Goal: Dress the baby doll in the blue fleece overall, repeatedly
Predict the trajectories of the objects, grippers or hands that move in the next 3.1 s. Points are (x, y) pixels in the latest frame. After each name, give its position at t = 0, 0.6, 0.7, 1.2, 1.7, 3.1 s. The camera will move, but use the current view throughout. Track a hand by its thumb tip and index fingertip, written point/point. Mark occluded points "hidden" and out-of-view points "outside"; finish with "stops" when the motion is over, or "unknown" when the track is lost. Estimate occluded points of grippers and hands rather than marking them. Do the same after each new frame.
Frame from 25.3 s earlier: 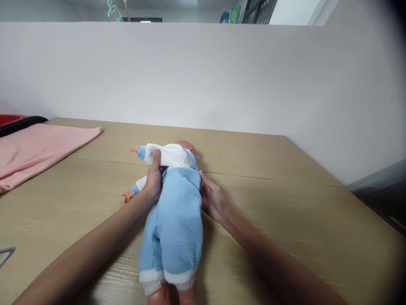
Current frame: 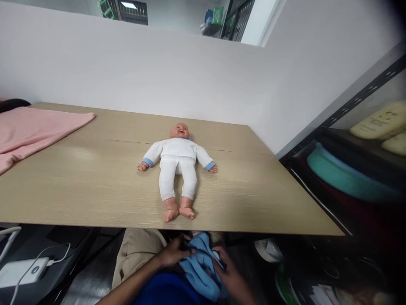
blue fleece overall: (202, 266) (197, 258) (196, 257) (198, 261) (180, 273) (186, 231)
left hand: (197, 252)/(193, 242) (181, 285)/(185, 244) (183, 283)/(187, 245) (173, 237)/(173, 220) (181, 218)/(172, 227) (153, 179)/(140, 204)
right hand: (211, 254)/(210, 253) (228, 253)/(221, 256) (225, 251)/(219, 254) (221, 203)/(212, 207) (189, 210)/(180, 206) (210, 232)/(208, 234)

